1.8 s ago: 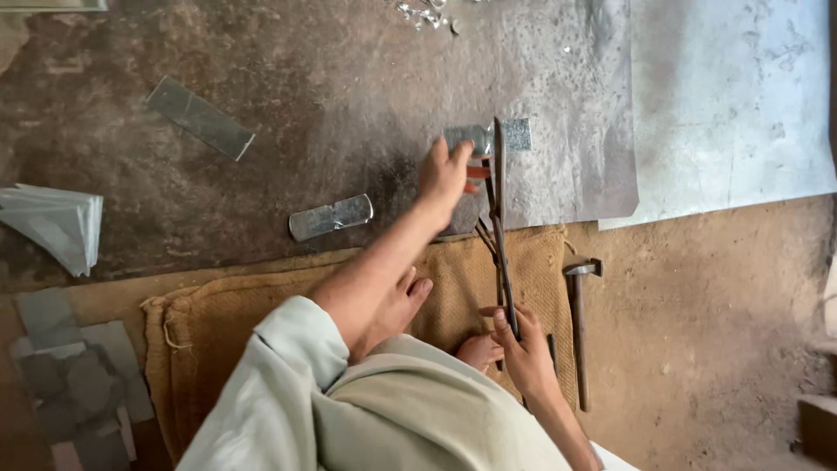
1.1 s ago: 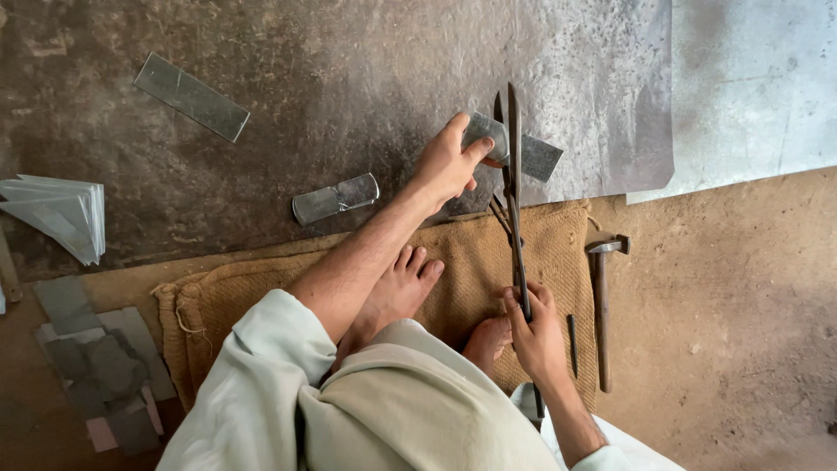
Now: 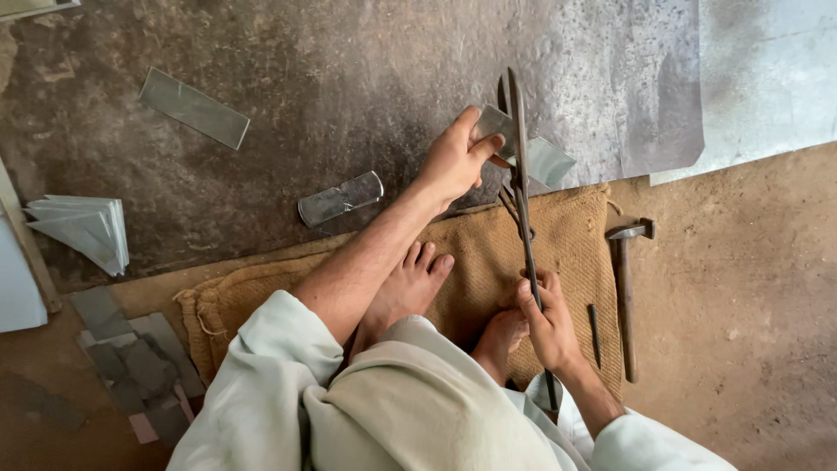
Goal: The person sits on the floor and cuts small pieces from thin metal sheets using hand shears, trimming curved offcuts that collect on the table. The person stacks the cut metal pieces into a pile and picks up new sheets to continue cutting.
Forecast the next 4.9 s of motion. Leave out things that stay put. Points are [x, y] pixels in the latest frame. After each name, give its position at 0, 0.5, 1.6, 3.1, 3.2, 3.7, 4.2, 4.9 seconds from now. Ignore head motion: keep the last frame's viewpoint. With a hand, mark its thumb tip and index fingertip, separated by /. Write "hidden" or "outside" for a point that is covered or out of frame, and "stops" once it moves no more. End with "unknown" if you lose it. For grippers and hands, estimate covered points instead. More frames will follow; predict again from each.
small notched metal strip: [523, 147] [508, 125] [360, 71] [488, 171] [493, 173] [499, 154] [499, 156] [500, 178]
left hand: [503, 138]/[492, 128] [476, 122]/[472, 100] [359, 109]/[354, 118] [487, 205]/[479, 149] [490, 206]/[483, 150] [483, 193]/[490, 137] [473, 183]/[490, 137] [468, 186]/[494, 157]
right hand: [523, 285]/[509, 296] [519, 289]/[519, 273] [423, 57]/outside [535, 342]/[540, 354] [536, 338]/[538, 351] [537, 322]/[537, 326] [530, 322]/[535, 329] [530, 343]/[531, 341]

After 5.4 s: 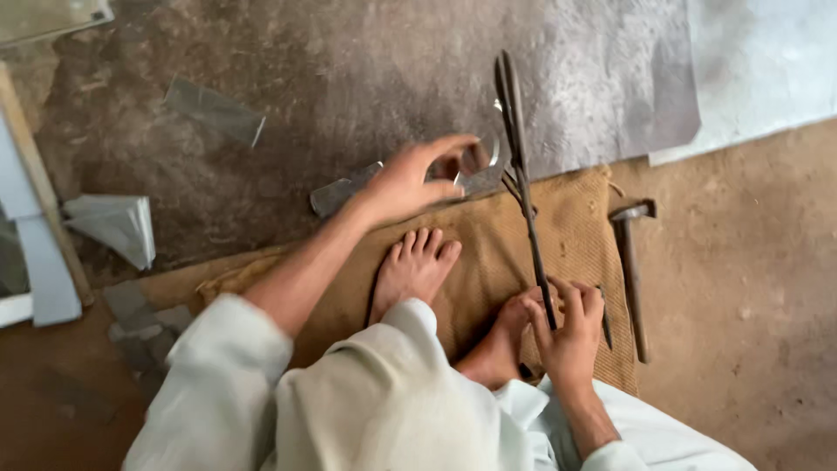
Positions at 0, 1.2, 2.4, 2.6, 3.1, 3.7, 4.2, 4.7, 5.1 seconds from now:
long iron hand shears: [524, 194] [536, 167] [531, 183] [532, 180] [534, 183] [532, 180] [532, 180] [527, 197] [530, 188]
small notched metal strip: [468, 162] [500, 223] [481, 111] [495, 136] [503, 126] [503, 124] [499, 131] [485, 144] [431, 112]
left hand: [463, 190]/[476, 137] [470, 182]/[512, 156] [472, 141]/[470, 88] [486, 167]/[481, 114] [481, 162]/[485, 105] [471, 125]/[491, 97] [471, 125]/[496, 105] [463, 144]/[488, 124] [450, 145]/[443, 102]
right hand: [532, 295]/[552, 277] [512, 272]/[504, 257] [543, 306]/[555, 310] [540, 310]/[558, 324] [544, 295]/[545, 295] [542, 283]/[550, 282] [537, 278]/[549, 265] [527, 292]/[557, 258] [533, 277]/[581, 242]

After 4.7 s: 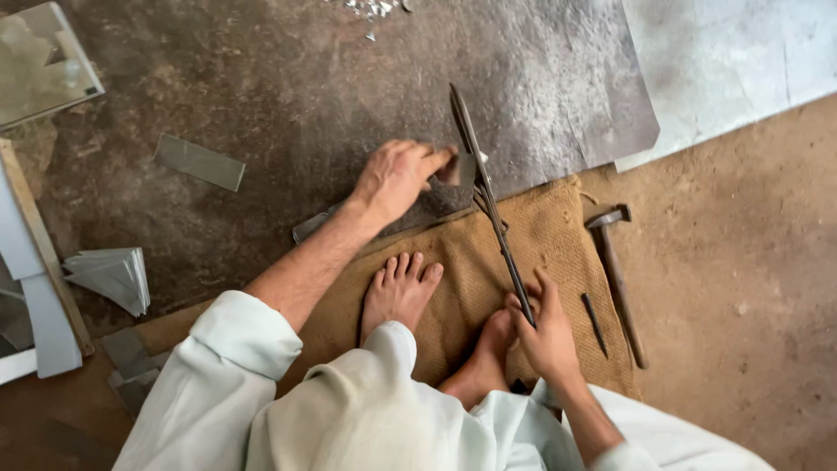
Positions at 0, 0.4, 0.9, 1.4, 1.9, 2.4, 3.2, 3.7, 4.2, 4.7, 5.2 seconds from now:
long iron hand shears: [493, 216] [495, 207] [495, 194] [494, 199] [491, 201] [470, 194] [470, 194] [470, 194] [499, 196] [495, 202] [502, 200]
small notched metal strip: [454, 170] [403, 143] [405, 34] [346, 176] [338, 209] stops
rectangular metal strip: [200, 162] [200, 162] [200, 162] [200, 162] [207, 156] [240, 157] [422, 232] [440, 196] [435, 63] [480, 128] [482, 127]
left hand: [429, 172]/[449, 151] [417, 175]/[406, 136] [400, 35]/[407, 26] [348, 184]/[339, 161] [257, 167]/[212, 147] [236, 155]/[211, 151] [409, 230]/[412, 195] [420, 203]/[431, 154] [420, 87]/[417, 61] [458, 150]/[458, 128] [462, 151]/[460, 129]
right hand: [508, 309]/[534, 273] [513, 294]/[553, 254] [515, 282]/[543, 252] [506, 280]/[528, 255] [503, 269]/[514, 255] [454, 250]/[467, 228] [416, 275]/[420, 228] [459, 214]/[452, 161] [504, 284]/[523, 255] [494, 274]/[500, 259] [499, 266]/[512, 283]

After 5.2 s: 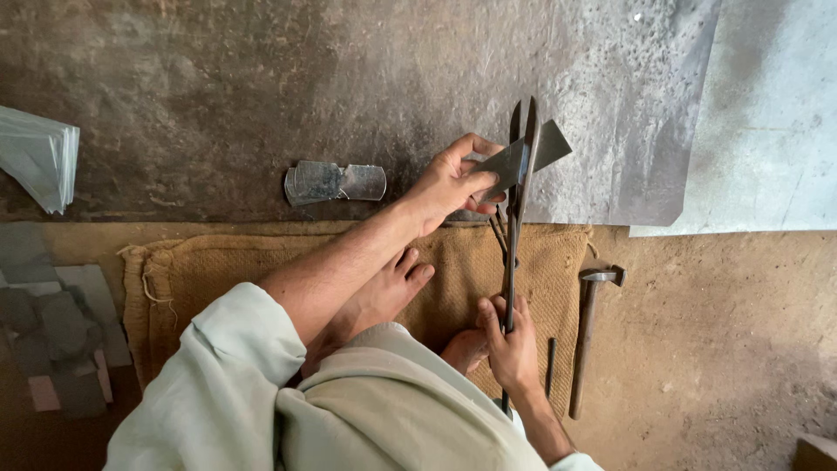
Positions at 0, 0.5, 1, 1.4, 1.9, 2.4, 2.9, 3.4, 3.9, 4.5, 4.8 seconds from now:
rectangular metal strip: [521, 160] [523, 160] [510, 148] [517, 170] [521, 169] [527, 181] [523, 172] [449, 134] [432, 54] outside [413, 3]
left hand: [493, 178]/[499, 153] [491, 177]/[483, 154] [486, 142]/[467, 121] [490, 157]/[477, 122] [492, 160]/[491, 133] [501, 166]/[494, 153] [489, 152]/[487, 138] [432, 164]/[414, 175] [419, 86]/[406, 83] [378, 12]/[371, 7] [413, 85]/[399, 67]
right hand: [483, 304]/[486, 321] [491, 299]/[489, 315] [491, 314]/[485, 307] [489, 312]/[483, 307] [489, 305]/[483, 307] [495, 305]/[482, 316] [495, 308]/[490, 296] [468, 165]/[503, 155] [453, 73]/[485, 65] outside [417, 39]/[420, 28]

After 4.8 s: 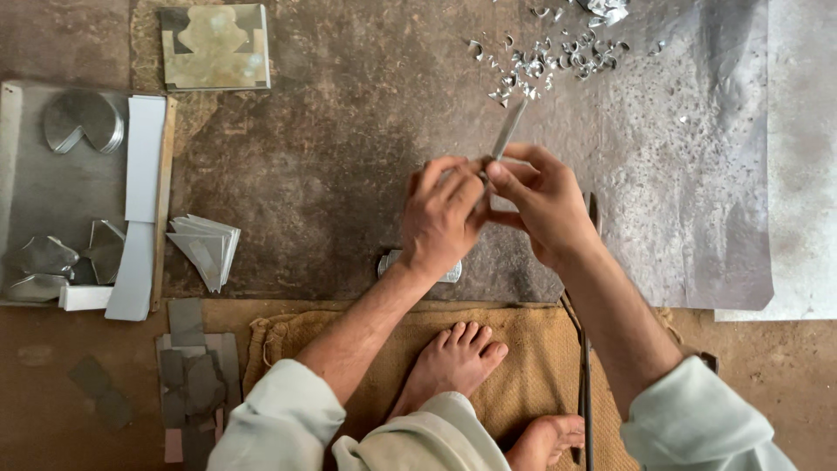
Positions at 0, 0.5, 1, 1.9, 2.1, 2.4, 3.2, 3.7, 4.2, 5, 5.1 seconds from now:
rectangular metal strip: [498, 147] [511, 251] [589, 294] [590, 250] [591, 251] [593, 252] [588, 229] [593, 254] [593, 259] [597, 268] [596, 267]
left hand: [494, 196]/[482, 183] [516, 254]/[525, 203] [556, 280]/[578, 259] [568, 266]/[571, 245] [569, 267]/[571, 247] [569, 270]/[571, 249] [563, 233]/[552, 225] [570, 244]/[550, 225] [571, 248]/[550, 221] [580, 254]/[564, 243] [578, 254]/[563, 237]
right hand: [499, 166]/[498, 154] [509, 292]/[515, 251] [598, 349]/[645, 320] [585, 421]/[579, 399] [583, 421]/[577, 401] [568, 412]/[568, 423] [584, 417]/[569, 409] [579, 416]/[567, 407] [572, 416]/[561, 406] [574, 416]/[565, 406] [571, 418]/[565, 413]

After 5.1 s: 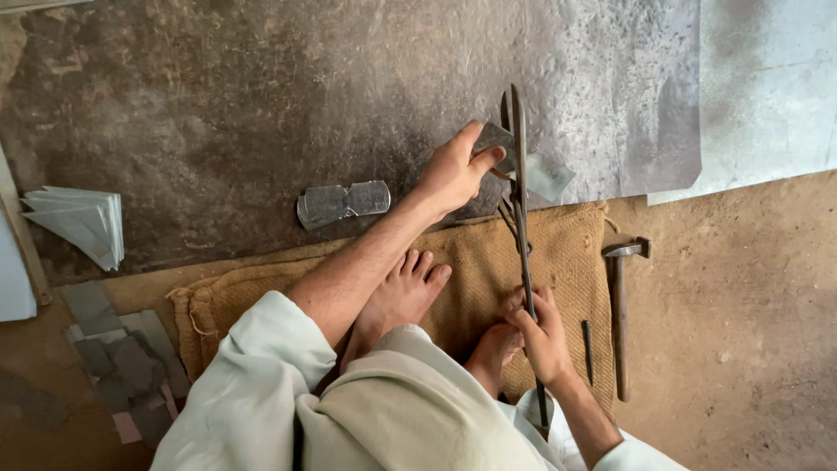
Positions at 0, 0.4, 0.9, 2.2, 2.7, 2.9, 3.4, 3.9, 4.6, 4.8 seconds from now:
long iron hand shears: [521, 230] [520, 226] [509, 203] [524, 222] [526, 230] [529, 231] [528, 229] [524, 232] [521, 237] [528, 244]
rectangular metal strip: [523, 162] [512, 137] [441, 152] [463, 120] [492, 179] [499, 175] [497, 172] [493, 186] [472, 207] [487, 277]
left hand: [504, 151]/[489, 136] [481, 135]/[474, 114] [432, 185]/[420, 198] [457, 155]/[460, 92] [486, 214]/[482, 154] [485, 207]/[487, 153] [479, 213]/[496, 159] [469, 193]/[495, 166] [463, 244]/[490, 189] [484, 309]/[494, 245]
right hand: [515, 312]/[510, 308] [517, 302]/[525, 282] [456, 176]/[488, 171] [507, 333]/[541, 311] [521, 350]/[519, 364] [529, 345]/[525, 351] [529, 343]/[529, 346] [525, 347]/[524, 345] [508, 338]/[534, 325] [468, 335]/[490, 304]

